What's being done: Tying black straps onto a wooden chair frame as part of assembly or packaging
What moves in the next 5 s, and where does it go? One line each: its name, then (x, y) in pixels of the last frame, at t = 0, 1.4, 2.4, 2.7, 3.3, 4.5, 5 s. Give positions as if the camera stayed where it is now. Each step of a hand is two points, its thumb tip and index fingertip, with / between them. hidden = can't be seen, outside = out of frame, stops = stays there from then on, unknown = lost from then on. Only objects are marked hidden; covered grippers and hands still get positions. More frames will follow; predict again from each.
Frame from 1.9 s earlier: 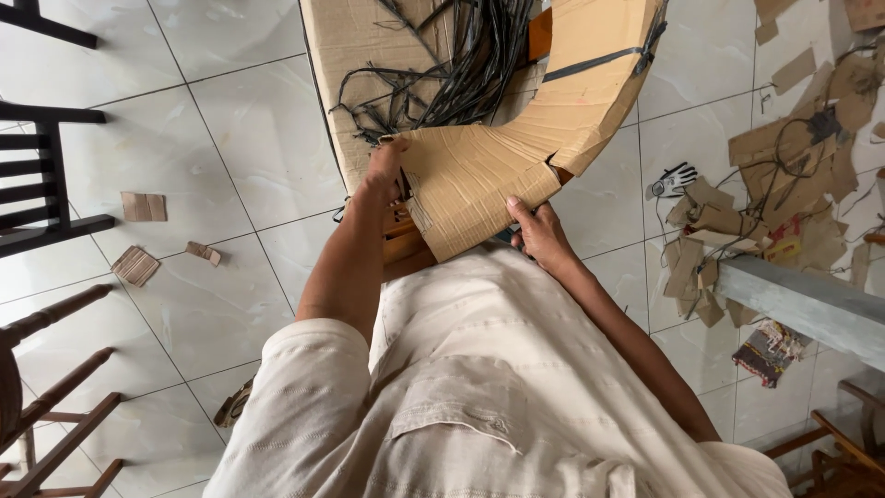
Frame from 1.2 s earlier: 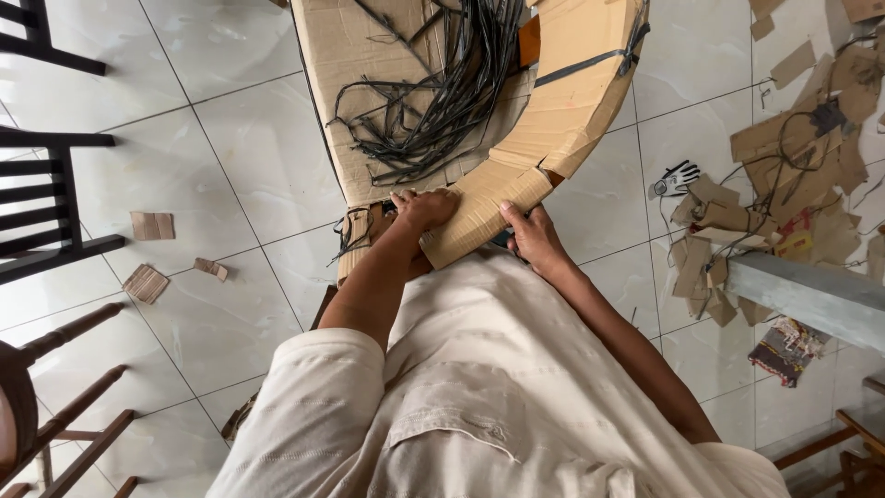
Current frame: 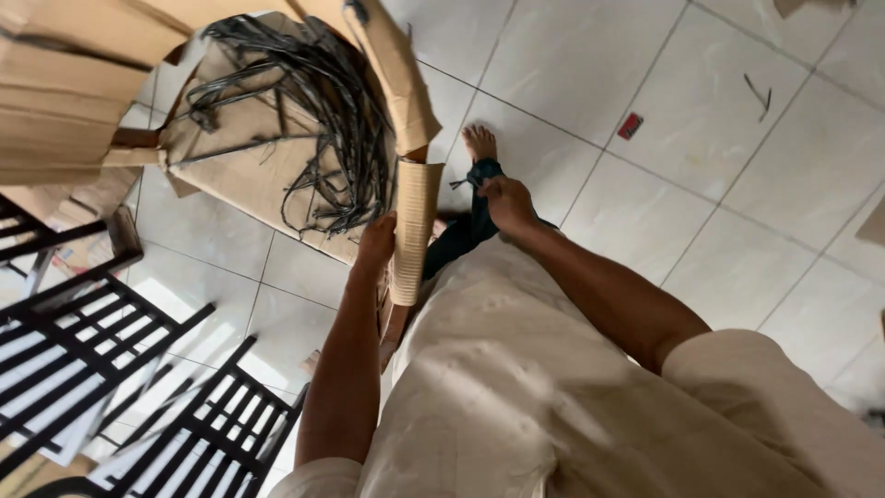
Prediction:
black tie strap: (467, 181) (405, 173) (376, 212) (389, 240) (401, 234) (397, 220) (389, 220)
left hand: (396, 212)/(402, 216) (406, 178)/(411, 186) (382, 227)/(388, 229) (403, 239)/(407, 227) (407, 240)/(413, 240) (400, 220)/(400, 226) (389, 217)/(393, 228)
right hand: (490, 177)/(480, 188) (449, 207)/(457, 217) (442, 244)/(454, 245) (412, 242)/(422, 238) (398, 228)/(385, 211) (427, 204)/(413, 185) (410, 223)/(406, 213)

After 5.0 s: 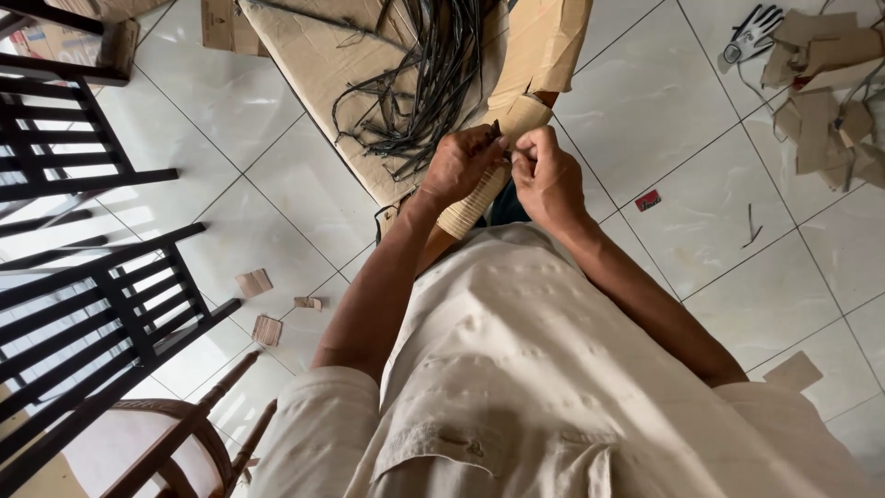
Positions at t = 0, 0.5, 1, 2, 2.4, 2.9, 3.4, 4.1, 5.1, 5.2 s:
black tie strap: (503, 145) (503, 138) (497, 153) (496, 160) (527, 172) (514, 140) (502, 144) (504, 145) (504, 151) (504, 153)
left hand: (508, 142)/(500, 156) (503, 131)/(496, 151) (510, 131)/(499, 134) (476, 170)/(471, 172) (515, 152)/(514, 160) (513, 164)/(513, 159) (508, 148)/(505, 145) (500, 164)/(491, 109) (508, 169)/(503, 159) (508, 168)/(504, 160)
right hand: (520, 158)/(525, 145) (509, 157)/(520, 145) (498, 167)/(505, 173) (532, 170)/(529, 181) (576, 181)/(577, 204) (528, 139)/(519, 132) (517, 149)/(514, 155) (509, 150)/(509, 148) (509, 158)/(507, 168) (510, 158)/(509, 167)

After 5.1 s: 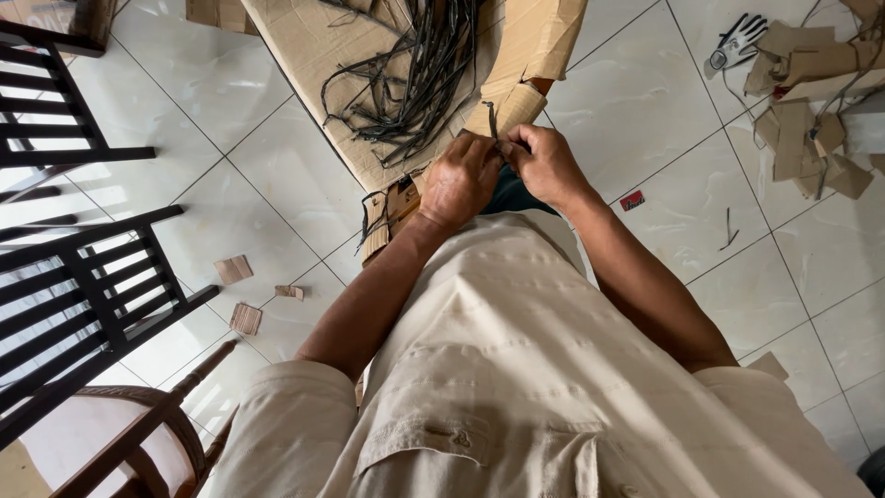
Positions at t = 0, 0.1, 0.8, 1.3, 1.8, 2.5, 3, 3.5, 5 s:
black tie strap: hidden hidden hidden hidden hidden hidden (423, 65) outside (760, 21)
left hand: (501, 156)/(497, 145) (501, 155)/(498, 147) (490, 149)/(487, 152) (492, 178)/(483, 143) (489, 185)/(471, 145) (486, 171)/(460, 145) (488, 176)/(466, 149) (491, 182)/(454, 114) (661, 31)/(664, 39)
right hand: (503, 144)/(501, 155) (504, 145)/(502, 154) (511, 141)/(516, 148) (545, 150)/(540, 157) outside (468, 45)/(471, 50) (443, 44)/(428, 34) outside (819, 11)/(805, 17)

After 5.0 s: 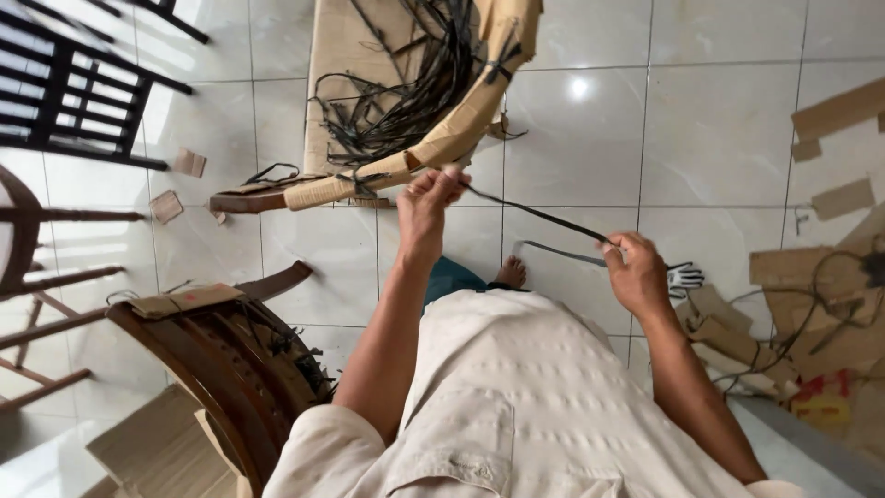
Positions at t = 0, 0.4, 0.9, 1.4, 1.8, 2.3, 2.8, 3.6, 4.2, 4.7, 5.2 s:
black tie strap: (546, 217) (545, 230) (534, 209) (501, 167) (460, 144) (463, 145) (432, 147) (441, 137) (440, 107) (437, 118) (444, 128)
left hand: (452, 165)/(460, 174) (543, 210)/(533, 223) (509, 174)/(518, 180) (417, 132)/(417, 143) (445, 141)/(445, 161) (449, 146)/(455, 150) (402, 95)/(409, 105) (435, 125)/(440, 128) (443, 121)/(442, 133) (436, 117)/(433, 128) (441, 129)/(443, 132)
right hand: (607, 248)/(602, 247) (554, 238)/(548, 232) (549, 220)/(544, 224) (515, 183)/(509, 187) (496, 201)/(493, 209) (491, 202)/(489, 212) (481, 195)/(478, 207) (447, 137)/(451, 152) (452, 89)/(451, 84) (450, 108)/(454, 128) (441, 144)/(448, 97)

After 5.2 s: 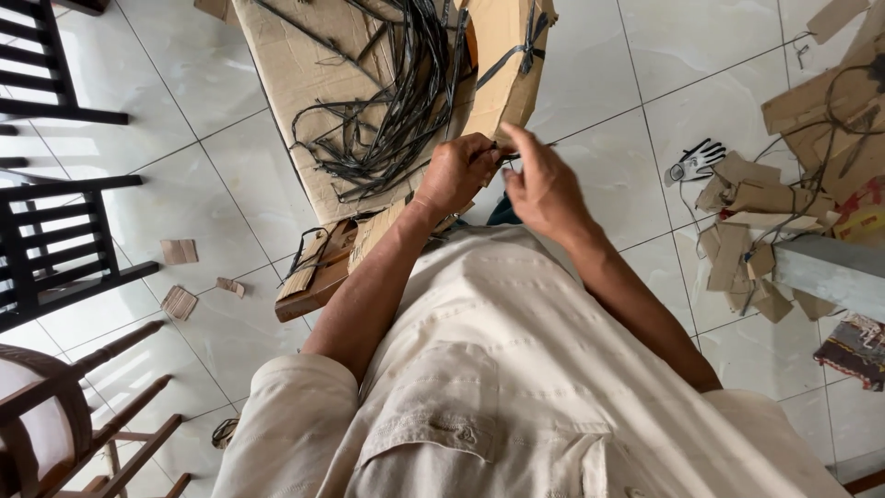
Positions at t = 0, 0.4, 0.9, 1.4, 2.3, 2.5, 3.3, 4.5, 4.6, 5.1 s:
black tie strap: (503, 154) (489, 149) (481, 159) (486, 162) (496, 160) (493, 142) (490, 144) (497, 154) stops
left hand: (497, 154)/(498, 156) (487, 143)/(487, 144) (473, 135)/(469, 121) (483, 170)/(483, 165) (502, 172)/(507, 160) (498, 164)/(498, 163) (479, 150)/(471, 123) (495, 157)/(489, 144) (491, 156)/(486, 144) (503, 164)/(487, 164)
right hand: (509, 173)/(503, 124) (487, 160)/(491, 142) (483, 166)/(484, 167) (489, 156)/(486, 164) (505, 153)/(510, 167) (526, 136)/(512, 128) (493, 150)/(498, 152) (497, 152)/(497, 155) (494, 153)/(494, 166) (504, 149)/(496, 155)

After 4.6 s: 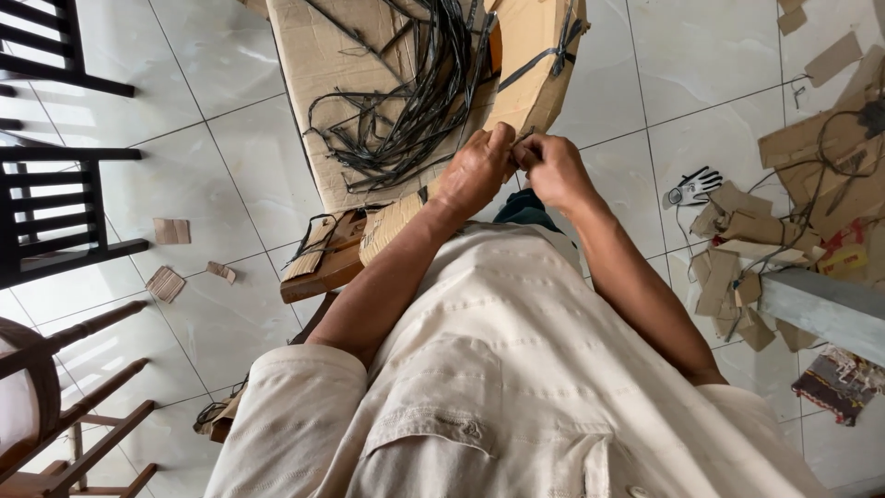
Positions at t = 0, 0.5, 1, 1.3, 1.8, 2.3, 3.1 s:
left hand: (512, 156)/(509, 143) (525, 163)/(508, 162) (507, 163)/(505, 161) (482, 178)/(479, 169) (498, 174)/(483, 166) (504, 171)/(482, 167) (421, 140)/(434, 141)
right hand: (517, 152)/(515, 165) (525, 150)/(517, 155) (535, 143)/(541, 155) (549, 150)/(549, 164) (548, 23)/outside (556, 22)/outside (555, 29)/outside

